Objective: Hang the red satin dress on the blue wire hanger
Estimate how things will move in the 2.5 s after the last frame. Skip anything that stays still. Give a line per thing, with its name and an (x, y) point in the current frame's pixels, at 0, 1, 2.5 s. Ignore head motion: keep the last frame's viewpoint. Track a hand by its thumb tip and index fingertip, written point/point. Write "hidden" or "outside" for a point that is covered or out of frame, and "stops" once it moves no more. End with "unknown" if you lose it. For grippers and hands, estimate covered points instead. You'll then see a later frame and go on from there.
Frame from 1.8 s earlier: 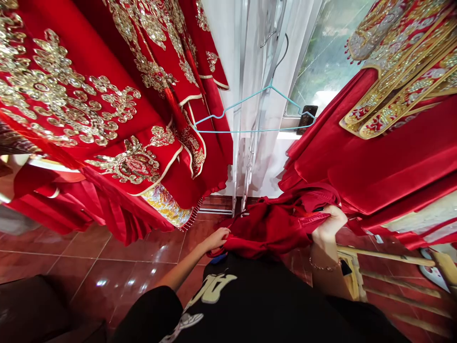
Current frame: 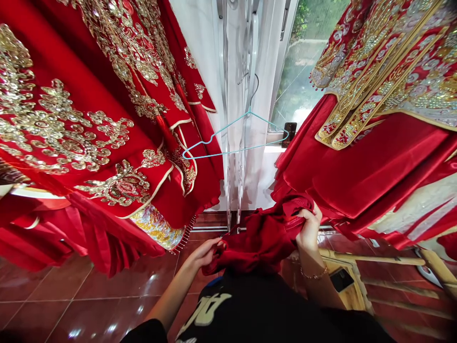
red satin dress: (261, 240) (256, 244) (244, 245)
left hand: (225, 238)/(219, 245) (269, 228)/(267, 220) (245, 226)/(248, 224)
right hand: (299, 211)/(303, 210) (276, 226)/(274, 203) (263, 220)/(263, 206)

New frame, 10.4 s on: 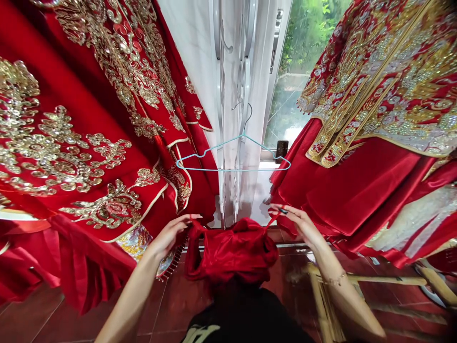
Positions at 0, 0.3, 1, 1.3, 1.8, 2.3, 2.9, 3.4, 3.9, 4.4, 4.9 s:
red satin dress: (232, 253) (237, 243) (237, 233) (239, 232) (239, 236) (226, 244) (220, 240) (231, 233) (233, 240) (233, 237) (232, 225)
blue wire hanger: (238, 154) (238, 154) (236, 156) (237, 156) (243, 157) (244, 161) (238, 162) (240, 157) stops
left hand: (190, 224)/(199, 216) (175, 210)/(180, 198) (174, 216)/(178, 204) (178, 216)/(182, 205) (176, 217)/(180, 204) (163, 185)/(173, 175) (187, 142)/(193, 159) (190, 174)/(192, 179) (197, 232)/(188, 240) (171, 204)/(167, 203) (173, 181)/(170, 178)
right hand: (281, 212)/(276, 208) (308, 182)/(307, 169) (282, 163)/(279, 156) (285, 165)/(281, 157) (279, 165)/(275, 160) (278, 160)/(277, 162) (275, 162)/(276, 166) (285, 166)/(283, 159) (282, 211)/(285, 211) (297, 192)/(292, 183) (302, 175)/(298, 161)

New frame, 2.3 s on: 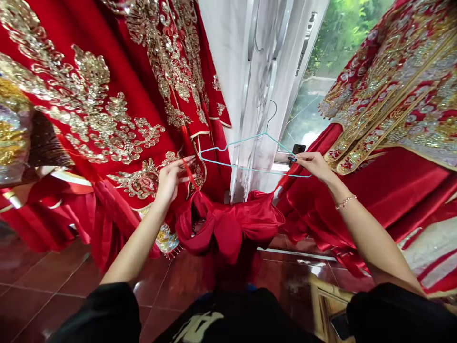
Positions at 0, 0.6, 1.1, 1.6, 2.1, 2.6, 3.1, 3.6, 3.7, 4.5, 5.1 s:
red satin dress: (232, 229) (227, 223) (237, 221) (239, 227) (239, 222) (240, 212) (239, 207) (239, 207) (239, 206) (234, 209) (242, 203)
left hand: (185, 168)/(194, 162) (209, 133)/(212, 150) (209, 162)/(209, 167) (207, 215)/(199, 221) (188, 188)/(185, 186) (192, 168)/(190, 165) (202, 153)/(200, 148) (227, 152)/(236, 148) (228, 153)/(237, 150) (201, 182)/(207, 175) (198, 171)/(190, 167)
right hand: (291, 160)/(290, 163) (288, 162)/(289, 166) (297, 167)/(296, 161) (289, 213)/(292, 213) (307, 195)/(303, 186) (314, 179)/(312, 165) (316, 168)/(312, 157) (315, 157)/(309, 150) (318, 151)/(312, 145) (308, 178)/(311, 165) (296, 165)/(301, 153)

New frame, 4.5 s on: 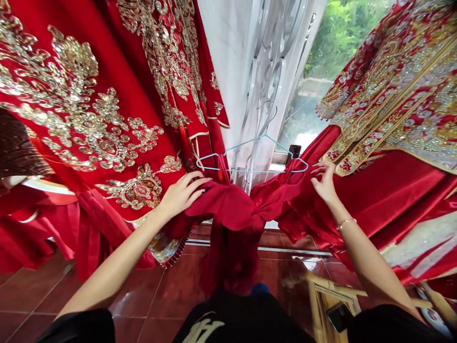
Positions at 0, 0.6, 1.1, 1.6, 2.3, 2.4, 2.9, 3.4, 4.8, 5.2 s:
red satin dress: (239, 215) (245, 207) (243, 205) (250, 208) (249, 209) (249, 208) (245, 204) (245, 204) (243, 213) (242, 214)
left hand: (203, 187)/(209, 179) (199, 175)/(190, 171) (244, 127)/(241, 128) (243, 144)/(248, 135) (243, 141)/(252, 133) (242, 145)/(249, 130) unknown
right hand: (309, 180)/(312, 167) (297, 166)/(301, 154) (302, 167)/(296, 161) (308, 175)/(301, 158) (278, 128)/(270, 112) (300, 123)/(299, 101) (283, 250)/(284, 248) (306, 194)/(316, 185) (287, 170)/(288, 160) (293, 171)/(292, 167)

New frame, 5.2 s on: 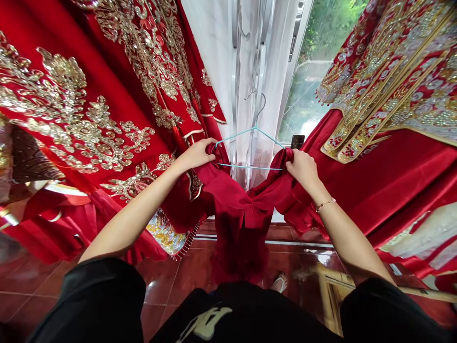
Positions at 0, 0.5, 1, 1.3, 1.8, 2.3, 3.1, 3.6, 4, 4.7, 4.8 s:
red satin dress: (243, 208) (245, 206) (244, 203) (249, 227) (265, 248) (260, 254) (256, 253) (252, 252) (240, 263) (267, 235) (265, 230)
right hand: (290, 161)/(290, 157) (294, 160)/(293, 158) (313, 170)/(316, 168) (308, 209)/(315, 207) (308, 226)/(318, 221) (293, 230)/(303, 224) (280, 231)/(285, 221) (284, 236)/(285, 225) (266, 232)/(259, 234) (328, 186)/(326, 180) (315, 174)/(313, 169)

